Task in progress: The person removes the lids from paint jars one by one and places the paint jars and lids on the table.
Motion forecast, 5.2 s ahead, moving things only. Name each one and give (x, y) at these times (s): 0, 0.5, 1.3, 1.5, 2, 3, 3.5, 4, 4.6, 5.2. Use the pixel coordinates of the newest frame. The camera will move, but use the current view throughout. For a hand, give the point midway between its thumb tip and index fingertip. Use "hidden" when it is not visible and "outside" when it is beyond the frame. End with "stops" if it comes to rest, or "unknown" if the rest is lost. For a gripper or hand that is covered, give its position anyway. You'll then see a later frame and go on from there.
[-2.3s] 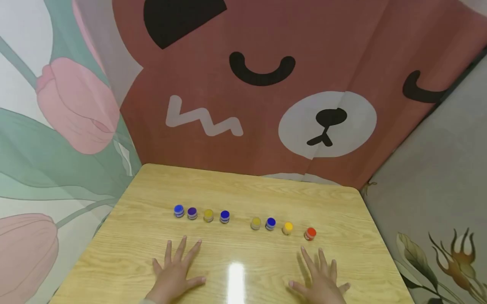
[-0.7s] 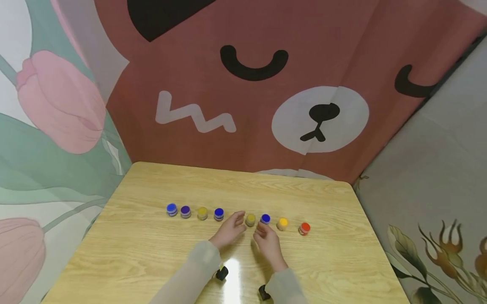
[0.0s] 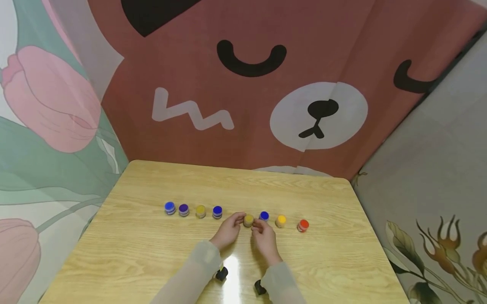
ochre paint jar: (248, 221) (246, 231) (246, 237) stops
ochre paint jar lid: (248, 219) (246, 228) (246, 235) stops
left hand: (245, 221) (245, 228) (246, 232) stops
right hand: (256, 226) (254, 234) (250, 240) stops

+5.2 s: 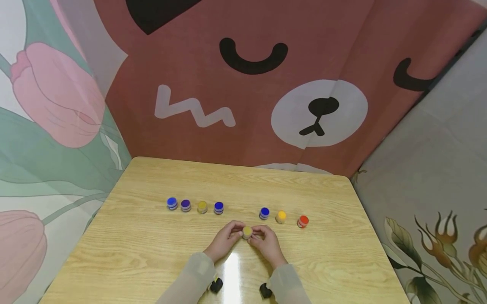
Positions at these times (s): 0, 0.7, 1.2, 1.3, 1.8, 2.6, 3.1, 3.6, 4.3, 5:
ochre paint jar: (247, 233) (247, 233) (247, 233) (247, 232) (247, 232) (248, 233) (248, 232) (248, 232) (246, 232) (248, 223)
ochre paint jar lid: (247, 231) (248, 230) (248, 230) (248, 230) (247, 229) (248, 229) (249, 229) (246, 227) (237, 224) (237, 233)
right hand: (251, 236) (251, 236) (251, 236) (251, 236) (251, 236) (250, 236) (249, 236) (249, 236) (249, 234) (250, 226)

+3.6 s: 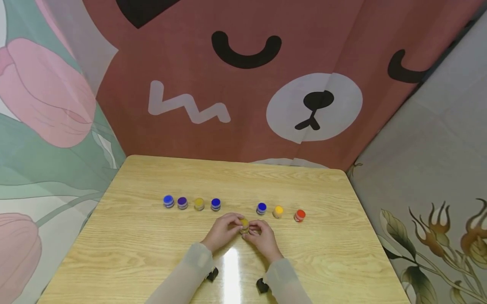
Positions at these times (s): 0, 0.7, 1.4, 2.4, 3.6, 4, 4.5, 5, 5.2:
ochre paint jar: (245, 228) (244, 228) (245, 219) (240, 210) stops
ochre paint jar lid: (243, 223) (234, 220) (235, 229) (240, 240) stops
left hand: (245, 229) (237, 220) (238, 230) (243, 242) (242, 241) (242, 241) (244, 233) (256, 217) (257, 213)
right hand: (247, 232) (246, 230) (247, 221) (245, 212) (245, 212) (247, 217) (261, 220) (270, 216) (269, 215)

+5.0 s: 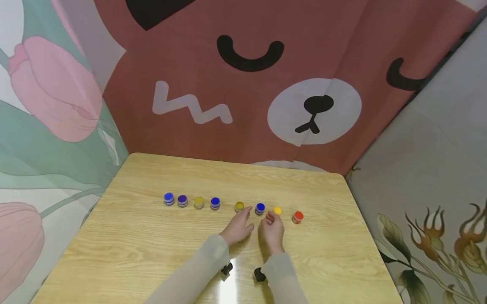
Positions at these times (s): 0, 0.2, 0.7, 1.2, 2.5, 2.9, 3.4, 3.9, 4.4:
dark blue paint jar: (259, 209) (259, 209) (260, 210) (259, 220) stops
dark blue paint jar lid: (260, 207) (260, 207) (260, 207) (259, 217) (257, 221) stops
right hand: (269, 216) (268, 216) (266, 216) (261, 222) stops

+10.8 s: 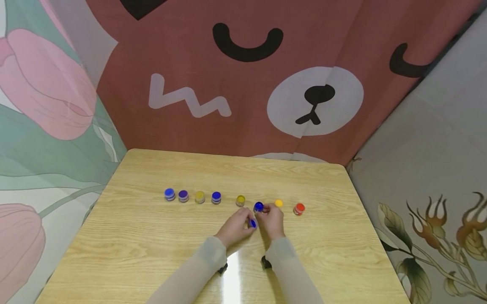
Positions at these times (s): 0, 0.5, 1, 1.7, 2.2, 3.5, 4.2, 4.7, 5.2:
dark blue paint jar lid: (253, 224) (257, 231) (257, 234) stops
bright yellow paint jar: (279, 203) (279, 203) (279, 203) (279, 203) (279, 203) (279, 203) (277, 205) (276, 211) (274, 214)
left hand: (256, 226) (260, 231) (260, 234) (259, 233) (259, 234) (271, 214) (275, 208) (275, 212) (274, 213)
right hand: (261, 211) (262, 208) (262, 206) (263, 205) (265, 208) (285, 211) (284, 210) (282, 214) (281, 215)

